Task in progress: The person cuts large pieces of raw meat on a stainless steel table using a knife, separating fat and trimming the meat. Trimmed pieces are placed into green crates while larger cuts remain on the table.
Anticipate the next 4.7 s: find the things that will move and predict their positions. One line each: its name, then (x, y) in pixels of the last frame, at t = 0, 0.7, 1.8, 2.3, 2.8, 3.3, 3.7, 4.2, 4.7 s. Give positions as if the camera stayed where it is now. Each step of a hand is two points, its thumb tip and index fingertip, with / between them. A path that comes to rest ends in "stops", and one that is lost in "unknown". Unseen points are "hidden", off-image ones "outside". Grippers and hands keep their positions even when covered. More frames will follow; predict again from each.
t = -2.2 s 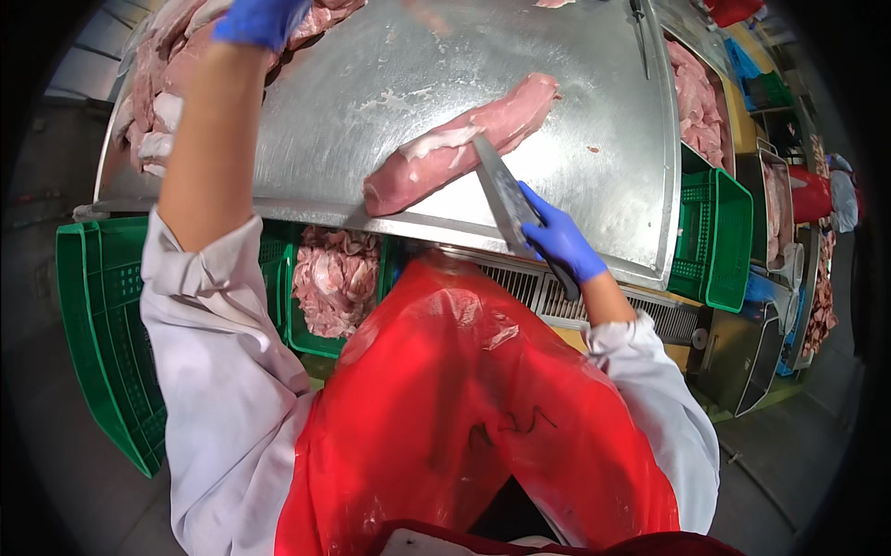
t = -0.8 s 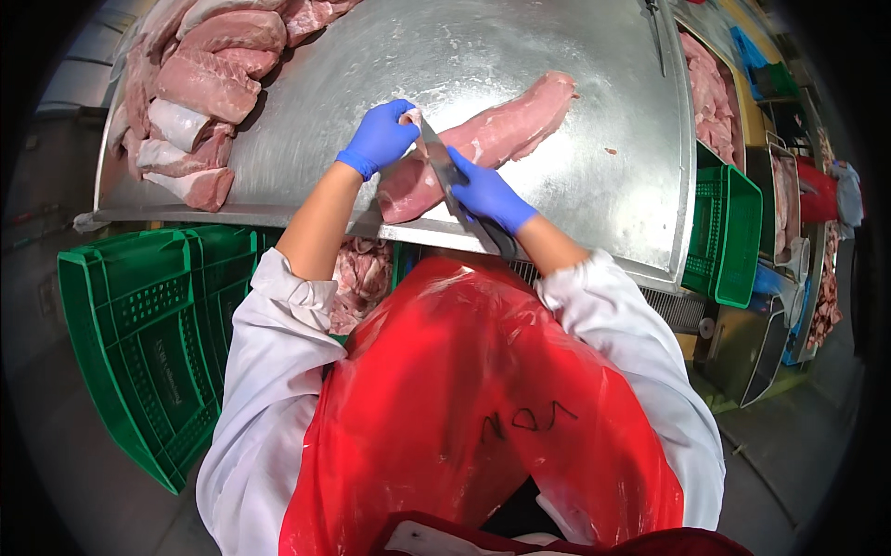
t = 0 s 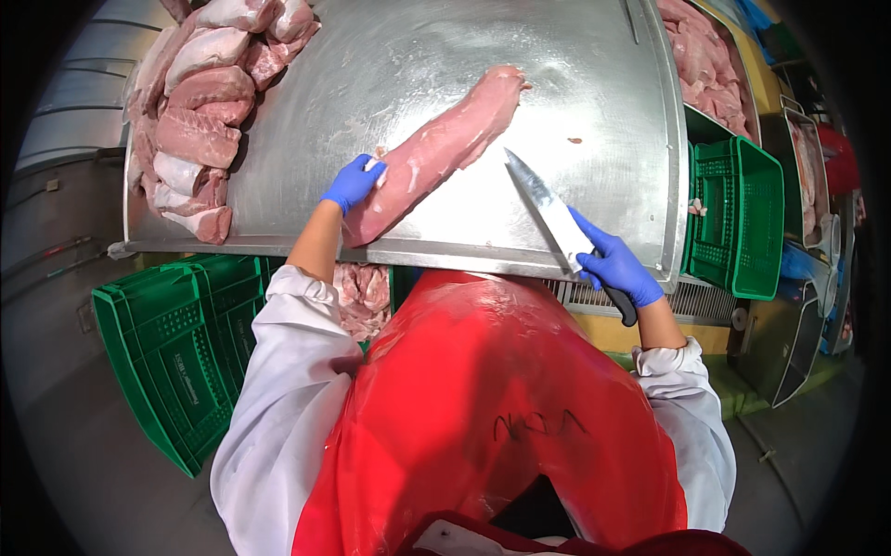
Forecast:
large knife with black handle: (567, 232) (613, 240) (497, 213) (562, 244) (560, 173) (522, 182) (552, 229) (449, 146) (371, 185)
trimmed pink pork loin: (437, 153) (468, 148) (436, 163) (362, 178) (362, 178) (362, 178) (362, 178) (365, 157) (368, 151)
tapered half of pork loin: hidden hidden hidden (490, 124) (517, 129) (524, 138) stops
white fat trimming: (376, 165) (755, 179) hidden hidden hidden hidden hidden hidden hidden
small fatty meat scrap: hidden hidden hidden hidden hidden (513, 179) (430, 173) hidden hidden
left hand: (380, 168)/(365, 161) (745, 179)/(732, 155) (432, 180)/(415, 163) (465, 134)/(459, 132) (518, 179)/(519, 187) (519, 185)/(516, 191) (433, 181)/(434, 181) (402, 182)/(359, 159) (295, 231)/(269, 228)
right hand: (581, 260)/(572, 213) (616, 273)/(624, 230) (519, 237)/(503, 190) (569, 287)/(579, 241) (566, 215)/(575, 168) (544, 215)/(535, 170) (578, 262)/(566, 222) (463, 171)/(451, 122) (403, 195)/(368, 171)

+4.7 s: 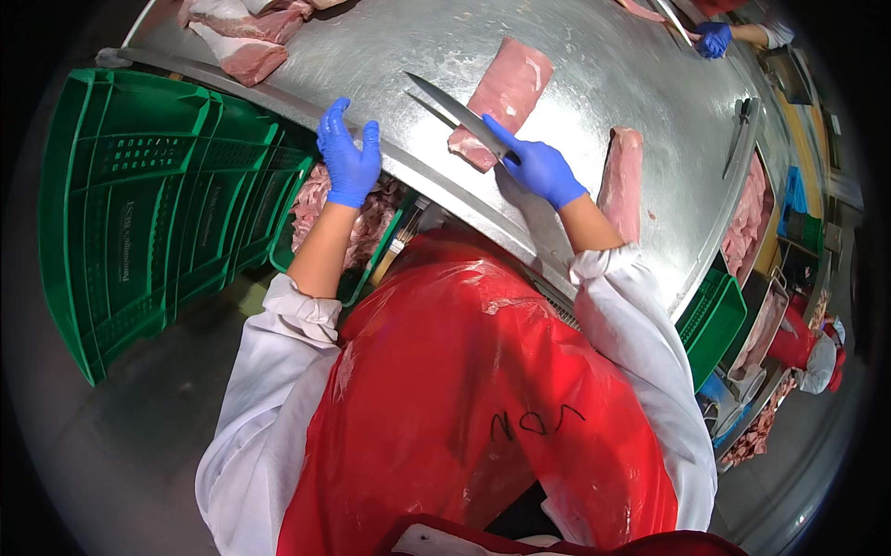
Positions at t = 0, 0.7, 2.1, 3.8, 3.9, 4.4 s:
large knife with black handle: (480, 131) (522, 149) (583, 219) (675, 332) (670, 322) (645, 271)
left hand: (376, 123)/(345, 100) (462, 137)/(456, 139) (510, 123)/(481, 78) (769, 204)/(762, 196) (725, 234)/(724, 217) outside/(297, 6)
right hand: (505, 160)/(489, 117) (522, 179)/(536, 136) (572, 256)/(600, 223) (648, 345)/(673, 336) (648, 339)/(673, 329) (623, 297)/(653, 280)

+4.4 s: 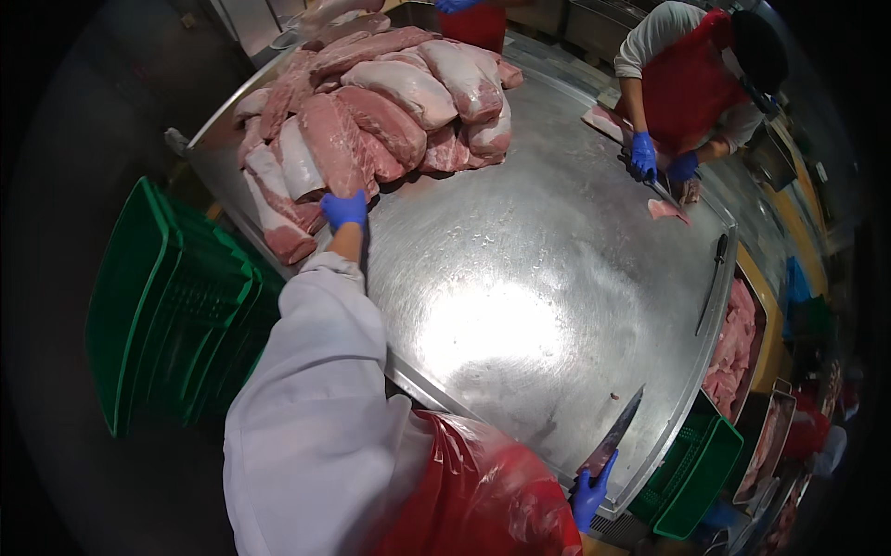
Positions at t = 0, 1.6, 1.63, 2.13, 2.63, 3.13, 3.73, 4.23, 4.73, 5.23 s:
large knife with black handle: (607, 448) (597, 426) (599, 425) (577, 394) (590, 360) (598, 277) (570, 323) (547, 363) (508, 472) (596, 496)
long pork loin with fat cap: (336, 150) (418, 272) (417, 290) (476, 375) (532, 334) (541, 329) (541, 329) (541, 329) (523, 310) (520, 323)
left hand: (363, 189)/(334, 192) (346, 213)/(390, 201) (349, 227)/(389, 219) (440, 309)/(402, 300) (550, 297)/(550, 256) (555, 300)/(576, 276) (564, 286)/(576, 257) (528, 330)/(544, 310) (541, 308)/(536, 272) (526, 290)/(525, 283)
right hand: (583, 472)/(615, 454) (578, 450)/(608, 430) (581, 448)/(611, 427) (568, 418)/(589, 389) (574, 371)/(595, 354) (591, 292)/(607, 270) (567, 328)/(584, 301) (548, 364)/(566, 332) (509, 499)/(526, 462) (581, 514)/(612, 493)

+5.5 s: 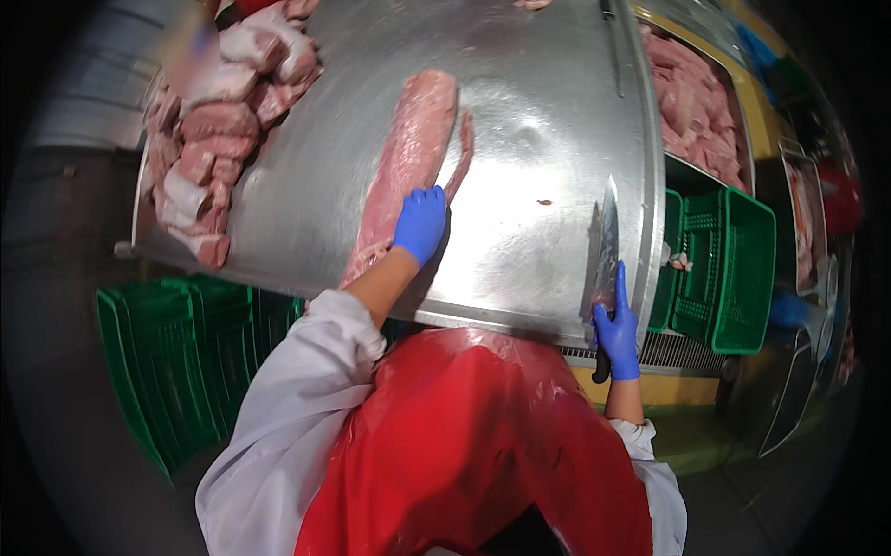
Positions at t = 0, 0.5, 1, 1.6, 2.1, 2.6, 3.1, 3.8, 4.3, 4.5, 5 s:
large knife with black handle: (606, 281) (423, 198) (384, 268) (364, 302) (369, 252) (420, 316) (363, 279) (364, 280) (350, 283) (365, 328) (468, 275)
long pork loin with fat cap: (404, 174) (396, 194) stops
long strip of meat: (454, 181) (341, 188) (317, 180) (189, 305) (266, 345) hidden hidden hidden hidden hidden hidden
left hand: (449, 220)/(437, 203) (336, 184)/(345, 177) (311, 193)/(317, 165) (166, 321)/(167, 294) (246, 350)/(237, 338) (345, 271)/(339, 262) (352, 280)/(351, 277) (352, 282)/(351, 280) (347, 281)/(346, 280) (325, 274)/(324, 273) (318, 297)/(315, 294)
right hand: (601, 309)/(623, 265) (422, 212)/(424, 171) (389, 273)/(371, 238) (390, 311)/(352, 282) (370, 264)/(367, 226) (424, 341)/(417, 282) (373, 299)/(363, 255) (378, 306)/(365, 260) (375, 311)/(355, 274) (387, 342)/(364, 303) (463, 300)/(473, 247)

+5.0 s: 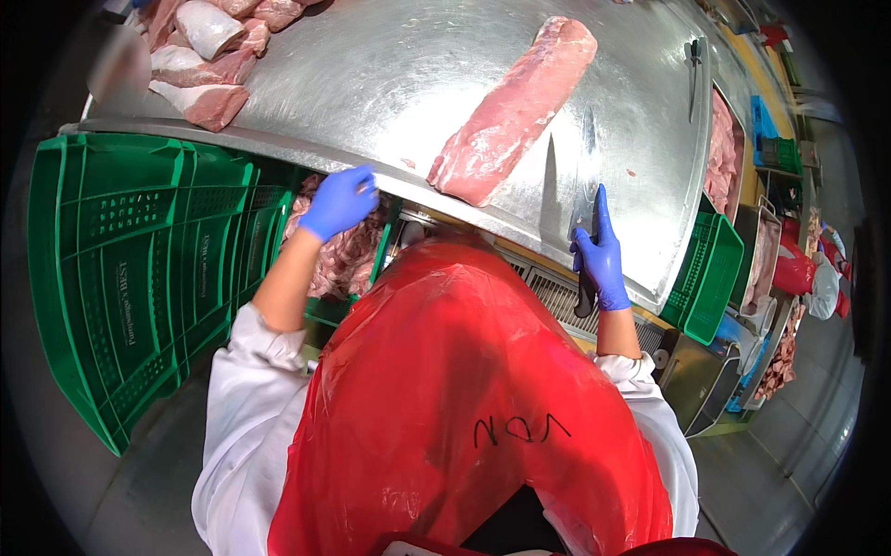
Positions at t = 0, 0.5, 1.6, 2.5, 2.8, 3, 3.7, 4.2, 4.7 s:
large knife with black handle: (589, 208) (507, 54) (553, 122) (615, 228) (599, 166) (542, 147) (519, 107) (598, 144) (512, 88)
thin strip of fat and sinew: hidden hidden hidden hidden (518, 137) (517, 143) (514, 149) (512, 145) (493, 104)
left hand: (377, 191)/(371, 186) (389, 223)/(379, 206) (449, 168)/(446, 135) (489, 127)/(476, 124) (522, 137)/(514, 142) (510, 138)/(505, 145) (504, 147)/(496, 150) (506, 106)/(496, 119) (498, 106)/(490, 116)
right hand: (578, 230)/(599, 186) (514, 73)/(499, 33) (565, 143)/(554, 101) (626, 252)/(621, 211) (602, 195)/(611, 154) (559, 177)/(554, 133) (529, 134)/(526, 89) (605, 188)/(610, 138) (531, 118)/(521, 80)

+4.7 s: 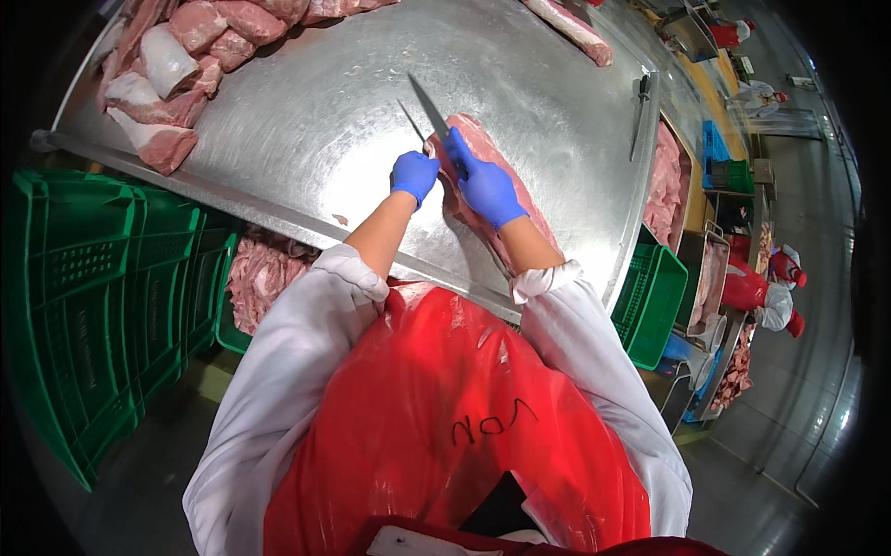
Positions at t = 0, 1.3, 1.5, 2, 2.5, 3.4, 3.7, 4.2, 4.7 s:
large knife with black handle: (448, 143) (462, 209) (503, 255) (555, 281) (597, 274) (598, 334) (602, 312) (600, 307) (593, 223)
long pork loin with fat cap: (498, 202) (498, 202) (498, 202) (498, 202) (514, 213) (546, 174) (565, 220) stops
thin strip of fat and sinew: (432, 156) (457, 184) (448, 210) (268, 273) hidden hidden hidden hidden hidden
left hand: (436, 157)/(428, 167) (457, 198)/(451, 198) (421, 198)/(419, 199) (261, 285)/(261, 288) (465, 225)/(494, 191) (550, 144)/(534, 139) (484, 248)/(482, 234) (569, 236)/(563, 234) (569, 216)/(563, 211)
right hand: (465, 173)/(458, 134) (470, 213)/(456, 198) (509, 276)/(503, 241) (553, 312)/(565, 279) (579, 287)/(611, 272) (581, 343)/(609, 335) (588, 324)/(614, 311) (588, 319)/(612, 305) (579, 251)/(602, 228)

